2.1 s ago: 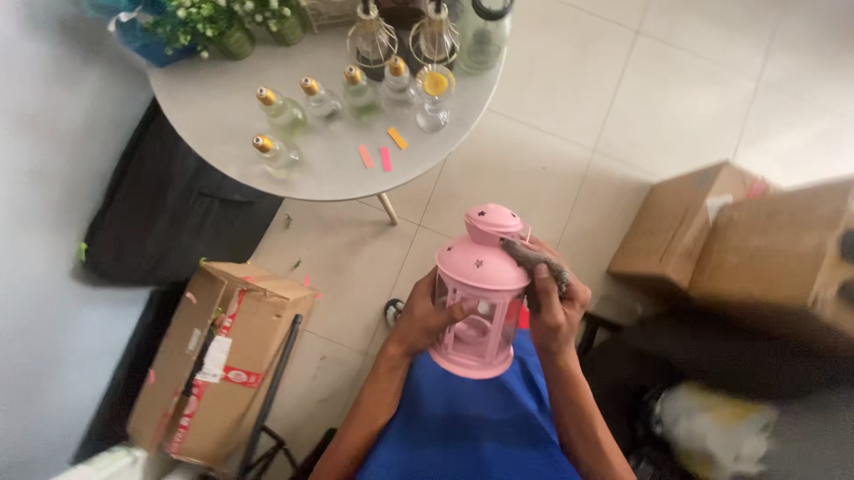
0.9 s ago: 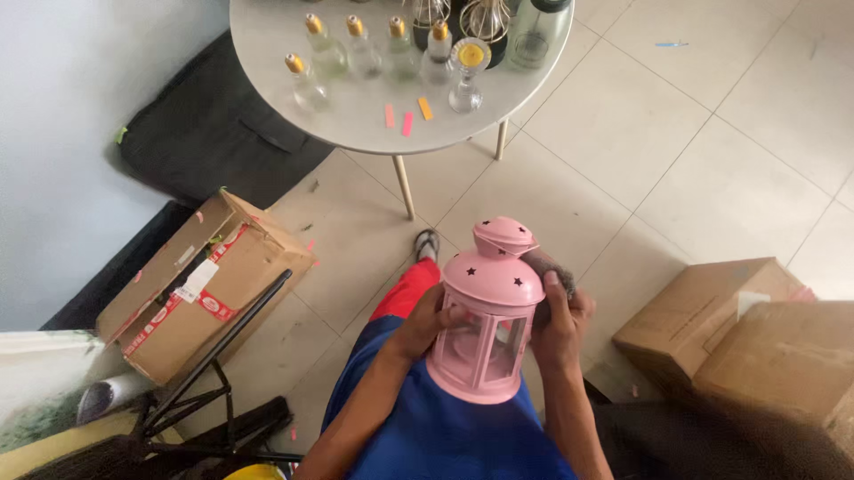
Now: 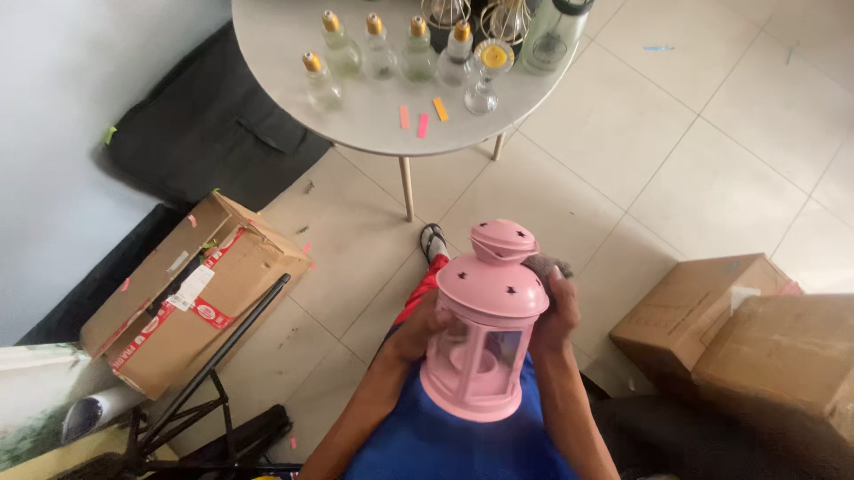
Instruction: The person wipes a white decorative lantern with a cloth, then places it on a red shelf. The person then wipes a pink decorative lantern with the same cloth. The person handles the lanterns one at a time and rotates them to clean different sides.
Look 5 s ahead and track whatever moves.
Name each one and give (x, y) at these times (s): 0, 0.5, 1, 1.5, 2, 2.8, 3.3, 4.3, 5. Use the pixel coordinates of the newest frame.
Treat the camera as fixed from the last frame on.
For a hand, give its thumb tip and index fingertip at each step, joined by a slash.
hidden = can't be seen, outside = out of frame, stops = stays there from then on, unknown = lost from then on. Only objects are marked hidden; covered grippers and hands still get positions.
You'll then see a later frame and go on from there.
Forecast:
pink lantern with star cutouts: (486, 321) (492, 350) (481, 324) (467, 283) (458, 273) (470, 283) (460, 293) (455, 287) (459, 272)
gray cleaning cloth: (547, 268) (493, 270) (503, 278) (516, 290) (449, 260) (434, 249) (432, 248) (449, 225) (467, 218)
left hand: (450, 318)/(481, 292) (465, 354)/(494, 293) (455, 331)/(475, 270) (481, 315)/(439, 257) (454, 288)/(426, 243) (457, 333)/(443, 271) (462, 327)/(436, 263) (469, 311)/(447, 248) (463, 313)/(450, 243)
right hand: (556, 277)/(531, 260) (515, 265)/(497, 262) (541, 277)/(523, 278) (507, 293)/(518, 262) (449, 288)/(458, 239) (449, 285)/(445, 240) (449, 272)/(447, 244) (459, 230)/(469, 234) (486, 220)/(485, 233)

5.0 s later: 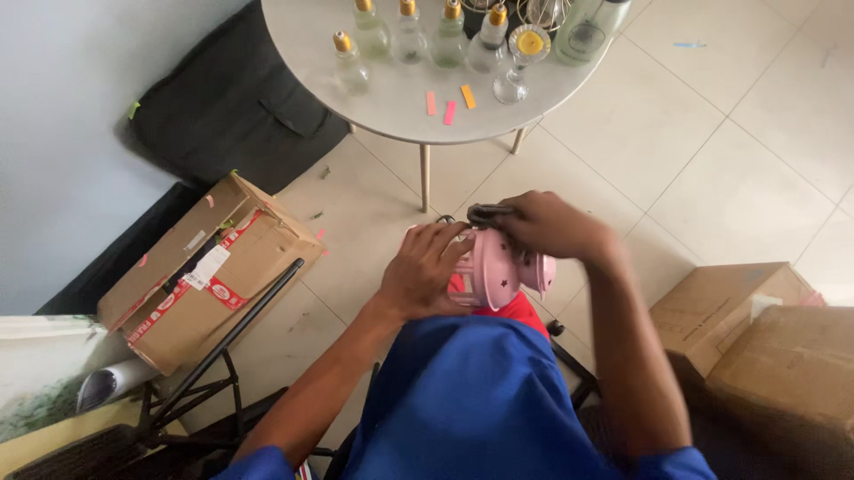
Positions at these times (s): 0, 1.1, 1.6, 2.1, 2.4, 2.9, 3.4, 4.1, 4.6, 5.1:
pink lantern with star cutouts: (478, 269) (482, 268) (467, 238) (469, 259) (482, 287) (474, 290) (482, 301) (478, 278) (472, 312) (477, 323)
gray cleaning cloth: (488, 215) (490, 197) (517, 247) (539, 237) (604, 211) (512, 240) (495, 234) (488, 211) (527, 240) (515, 249)
left hand: (478, 312)/(471, 239) (476, 310)/(456, 233) (490, 269)/(436, 209) (484, 290)/(440, 231) (482, 314)/(462, 247) (480, 314)/(454, 250) (497, 325)/(469, 253) (501, 312)/(449, 235) (446, 322)/(462, 258) (451, 326)/(472, 264)
right hand: (509, 219)/(506, 231) (532, 227)/(519, 214) (529, 264)/(524, 227) (562, 241)/(555, 214) (620, 218)/(629, 193) (512, 262)/(518, 213) (502, 251)/(504, 218) (500, 225)/(501, 195) (532, 243)/(542, 221) (521, 253)/(528, 230)

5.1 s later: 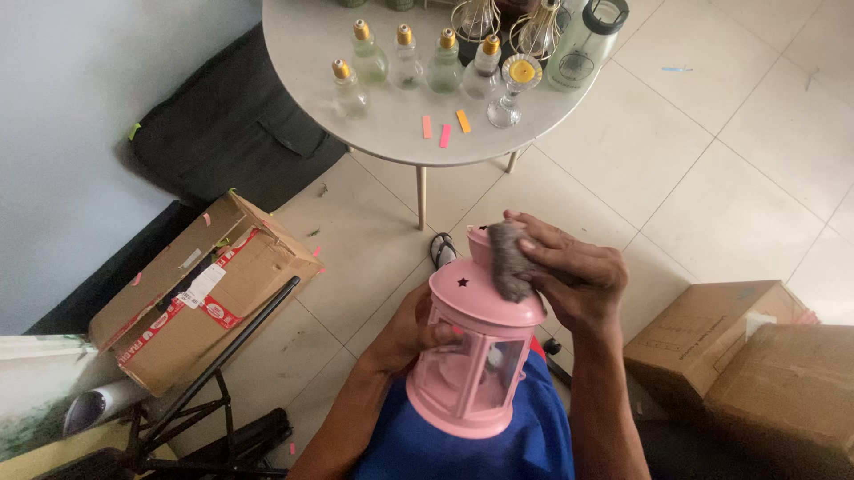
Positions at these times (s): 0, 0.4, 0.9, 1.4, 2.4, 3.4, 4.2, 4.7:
pink lantern with star cutouts: (476, 333) (479, 318) (475, 312) (492, 347) (457, 316) (467, 353) (456, 326) (466, 356)
gray cleaning cloth: (510, 260) (463, 245) (557, 251) (514, 255) (581, 345) (520, 331) (530, 294) (521, 358)
left hand: (451, 336)/(469, 277) (497, 339)/(462, 279) (454, 337)/(457, 261) (470, 381)/(480, 295) (447, 369)/(453, 270) (442, 399)/(478, 305) (424, 369)/(449, 289) (436, 388)/(474, 308)
right hand: (515, 264)/(521, 241) (473, 254)/(463, 227) (580, 252)/(578, 235) (543, 250)/(525, 247) (628, 340)/(604, 332) (534, 326)/(506, 318) (543, 292)/(523, 289) (527, 375)/(507, 354)

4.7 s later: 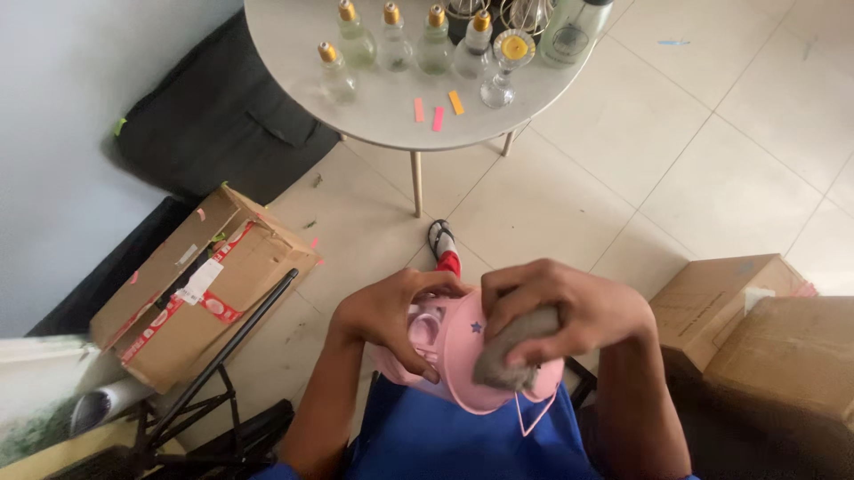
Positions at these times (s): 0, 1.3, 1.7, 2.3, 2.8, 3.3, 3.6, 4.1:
pink lantern with star cutouts: (460, 347) (438, 303) (442, 304) (455, 273) (457, 252) (449, 251) (444, 244) (452, 230)
gray cleaning cloth: (515, 349) (477, 287) (472, 271) (547, 255) (491, 254) (506, 257) (516, 278) (526, 263)
left hand: (430, 379)/(469, 299) (426, 340)/(437, 265) (432, 339)/(442, 267) (423, 274)/(443, 234) (422, 244)/(445, 218) (400, 237)/(451, 224) (392, 232)/(441, 215) (400, 225)/(447, 202)
right hand: (520, 367)/(501, 345) (491, 305)/(487, 268) (492, 278)/(478, 254) (563, 247)/(548, 234) (506, 271)/(503, 242) (522, 268)/(523, 244) (540, 283)/(535, 263) (541, 273)/(543, 255)

